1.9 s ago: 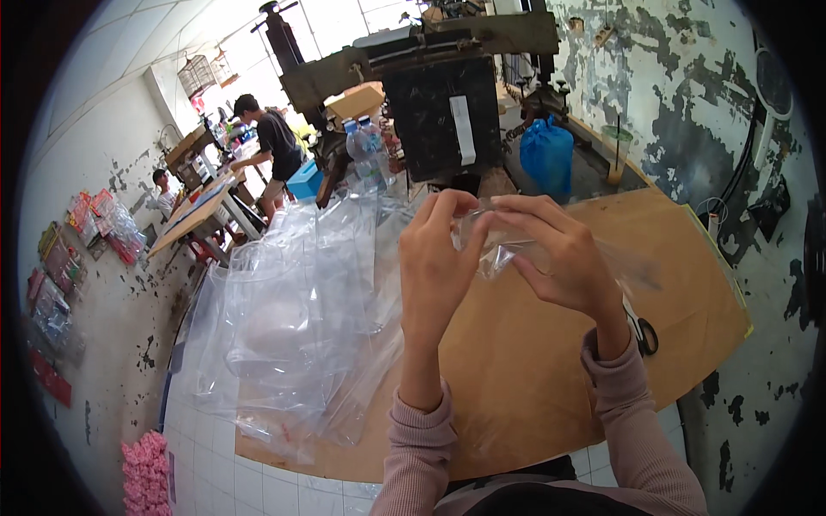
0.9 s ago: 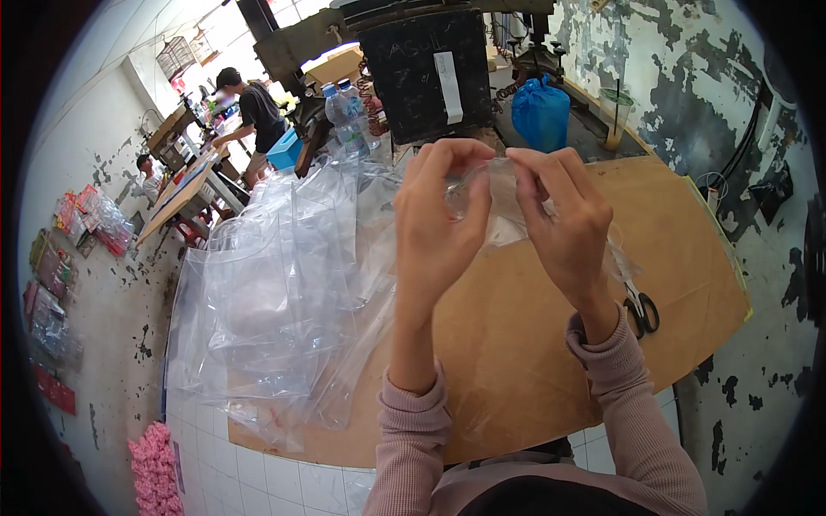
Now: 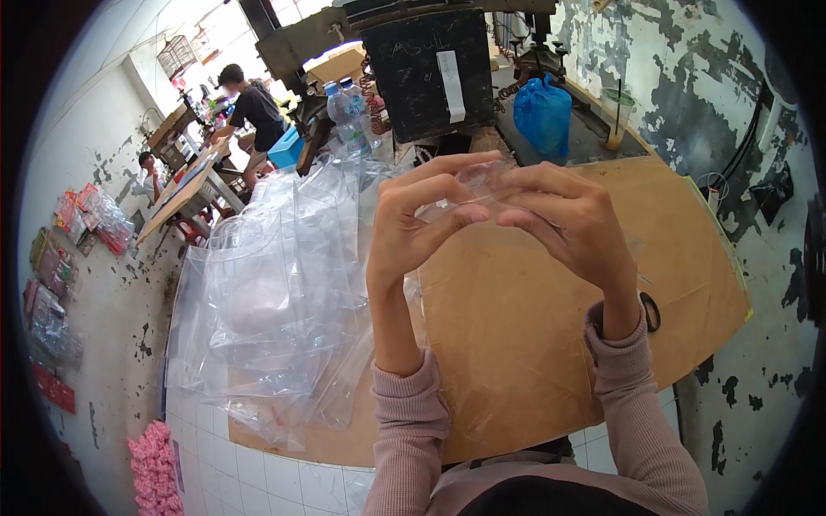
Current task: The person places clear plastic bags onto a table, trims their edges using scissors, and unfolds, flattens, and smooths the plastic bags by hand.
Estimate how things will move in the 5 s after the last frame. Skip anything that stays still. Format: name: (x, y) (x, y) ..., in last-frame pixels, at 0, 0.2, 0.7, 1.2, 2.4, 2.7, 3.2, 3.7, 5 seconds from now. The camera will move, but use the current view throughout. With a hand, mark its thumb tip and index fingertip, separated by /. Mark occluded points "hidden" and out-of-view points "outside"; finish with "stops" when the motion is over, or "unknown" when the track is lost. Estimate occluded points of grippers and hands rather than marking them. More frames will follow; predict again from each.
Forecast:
clear plastic bag with handles: (497, 252) (495, 253) (495, 258) (522, 273) (599, 296) (600, 284) (521, 302) (515, 303) (511, 304)
left hand: (492, 222)/(482, 198) (480, 213)/(471, 199) (492, 207)/(471, 171) (552, 259)/(560, 204) (611, 64)/(597, 64) (590, 145)/(538, 64) (448, 232)/(415, 201) (440, 228)/(436, 233) (424, 217)/(435, 229)
right hand: (506, 218)/(508, 197) (507, 211)/(511, 195) (530, 199)/(541, 188) (580, 276)/(593, 204) (673, 40)/(654, 29) (690, 39)/(673, 20) (611, 171)/(609, 179) (563, 201)/(562, 209) (573, 199)/(566, 200)

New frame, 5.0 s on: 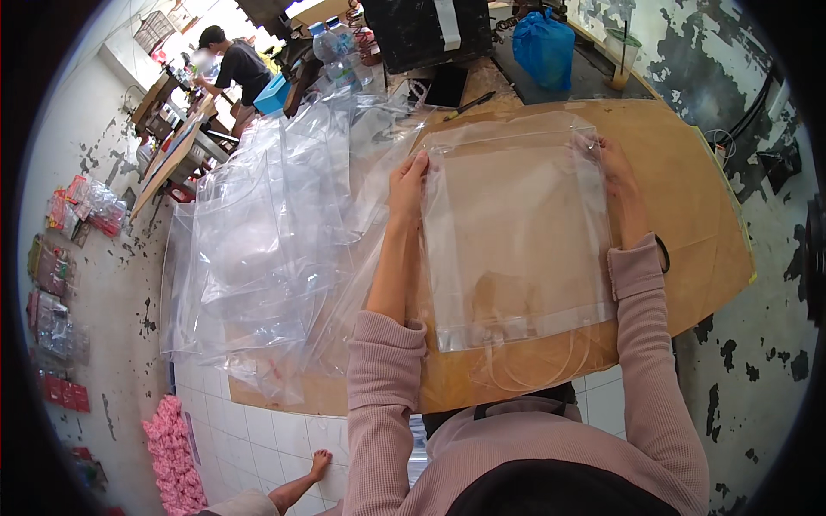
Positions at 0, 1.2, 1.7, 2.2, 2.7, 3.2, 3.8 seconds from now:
clear plastic bag with handles: (516, 239) (523, 258) (531, 267) (534, 130) (533, 257) (530, 249) (525, 252)
left hand: (422, 147)/(434, 159) (513, 205)/(507, 168) (467, 158)/(463, 156) (445, 114)/(444, 98) (498, 337)/(501, 319) (536, 364)/(561, 324) (608, 321)/(617, 302)
right hand: (580, 134)/(572, 136) (543, 180)/(558, 141) (570, 154)/(567, 152) (691, 74)/(687, 65) (631, 288)/(620, 269) (620, 297)/(625, 264) (630, 326)/(644, 293)

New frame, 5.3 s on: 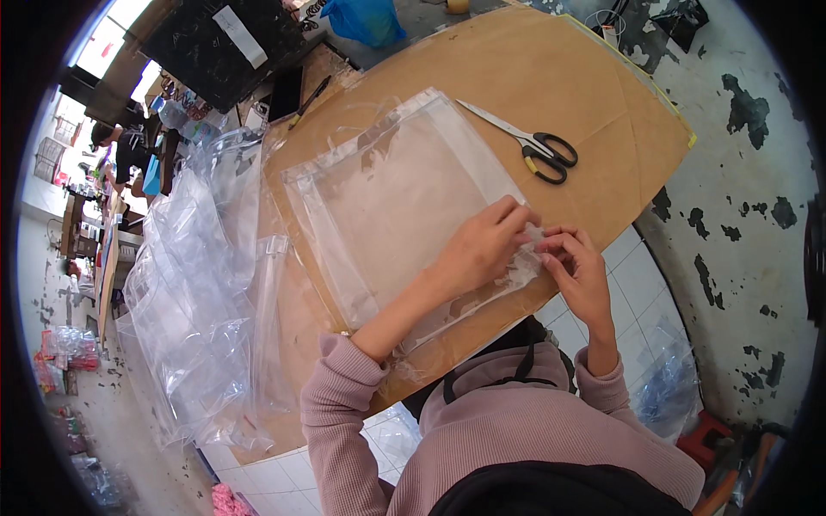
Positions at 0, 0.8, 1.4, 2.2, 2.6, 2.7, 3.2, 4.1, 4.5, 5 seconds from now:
clear plastic bag with handles: (407, 213) (391, 219) (386, 222) (364, 242) (356, 250) (365, 246) (379, 262) (382, 284) stops
left hand: (517, 238)/(530, 220) (486, 229)/(502, 218) (503, 262)/(512, 247) (446, 334)/(411, 310) (442, 339)/(410, 320) (448, 337)/(416, 323) (443, 368)/(433, 364) (432, 387)/(425, 393) (431, 394)/(431, 396) (450, 389)/(448, 366)
right hand: (548, 252)/(543, 243) (523, 246)/(519, 239) (505, 248)/(498, 243) (453, 330)/(450, 309) (456, 310)/(450, 302) (469, 296)/(465, 290) (490, 235)/(486, 192) (471, 178)/(471, 167) (489, 171)/(478, 164) (513, 280)/(502, 265)

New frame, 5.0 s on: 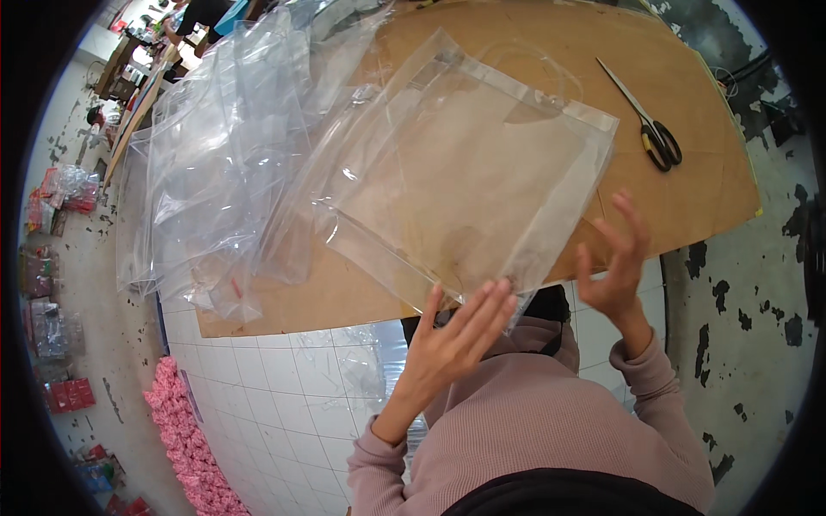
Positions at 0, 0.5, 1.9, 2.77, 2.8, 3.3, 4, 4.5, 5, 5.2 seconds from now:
clear plastic bag with handles: (465, 178) (468, 179) (509, 174) (495, 173) (496, 174) (523, 171) (675, 106) (680, 96) (685, 89) (685, 89)
black-handled scissors: (648, 125) (648, 125) (648, 125) (648, 125) (648, 125) (648, 125) (648, 125) (592, 86) (557, 57) (559, 27)
left hand: (485, 321)/(500, 292) (485, 303)/(487, 290) (581, 323)/(605, 279) (519, 295)/(528, 232) (518, 299)/(528, 234) (490, 299)/(544, 288) (658, 171)/(668, 139) (598, 105)/(596, 81) (307, 227)/(274, 179) (277, 222)/(253, 189)
right hand: (599, 230)/(602, 207) (559, 255)/(538, 231) (613, 249)/(612, 225) (567, 199)/(575, 149) (571, 197)/(580, 148) (631, 179)/(640, 175) (685, 121)/(698, 113) (715, 120)/(723, 116) (551, 94)/(543, 66) (540, 69)/(529, 45)

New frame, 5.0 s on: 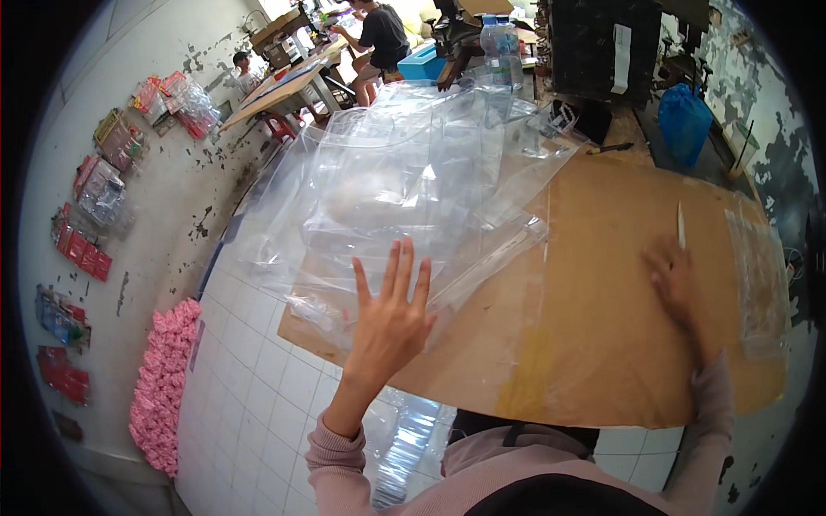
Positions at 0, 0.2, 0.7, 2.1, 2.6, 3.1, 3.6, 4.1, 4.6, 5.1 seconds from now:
clear plastic bag with handles: (381, 193) (381, 193) (283, 118) (594, 321) (623, 335) (624, 343) (615, 339) (600, 334) (597, 340) (592, 343)
black-handled scissors: (680, 245) (692, 221) stops
left hand: (445, 307)/(440, 255) (422, 289)/(421, 254) (211, 109)/(222, 92) (479, 327)/(485, 319) (500, 342)/(517, 324) (523, 419)/(519, 371) (484, 405)/(500, 385) (538, 300)/(540, 274) (526, 284)/(528, 261) (541, 242)/(542, 258)
right hand: (663, 273)/(666, 245) (664, 249)/(664, 226) (629, 278)/(635, 253) (686, 382)/(668, 344) (698, 396)/(713, 374) (697, 394)/(700, 373) (691, 397)/(691, 379) (698, 335)/(668, 313) (670, 289)/(679, 269) (685, 288)/(684, 276)

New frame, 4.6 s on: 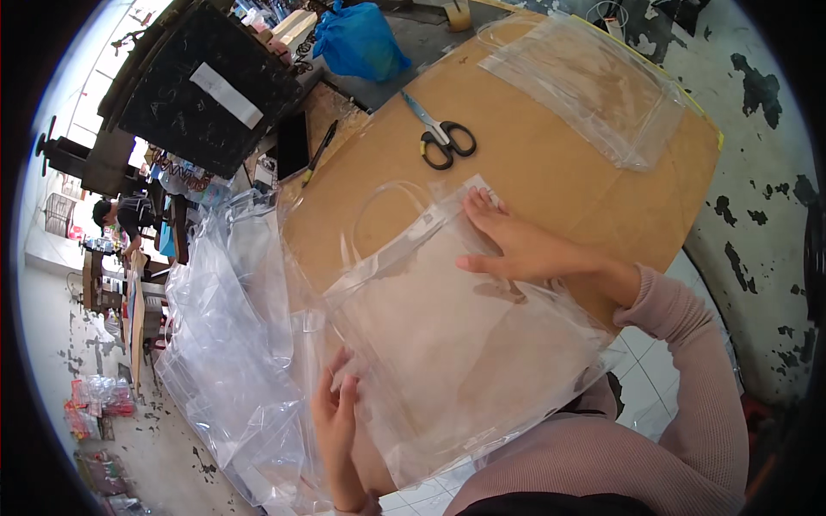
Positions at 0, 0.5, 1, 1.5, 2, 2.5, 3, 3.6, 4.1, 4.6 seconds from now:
clear plastic bag with handles: (462, 329) (464, 330) (454, 336) (454, 336) (452, 331) (454, 317) (447, 369) (439, 334) (462, 326) (462, 326)
left hand: (350, 375)/(338, 350) (330, 326)/(348, 331) (362, 372)/(325, 335) (389, 411)/(376, 365) (409, 448)/(383, 437) (449, 451)/(427, 443) (549, 453)/(584, 449) (266, 357)/(232, 336) (362, 345)/(360, 326) (388, 347)/(387, 331)
right hand: (462, 241)/(467, 189) (493, 196)/(482, 182) (513, 240)/(491, 183) (582, 260)/(551, 222) (583, 349)/(595, 307) (609, 326)/(598, 311) (584, 341)/(550, 333) (561, 450)/(537, 447) (550, 119)/(524, 70) (597, 140)/(577, 120)

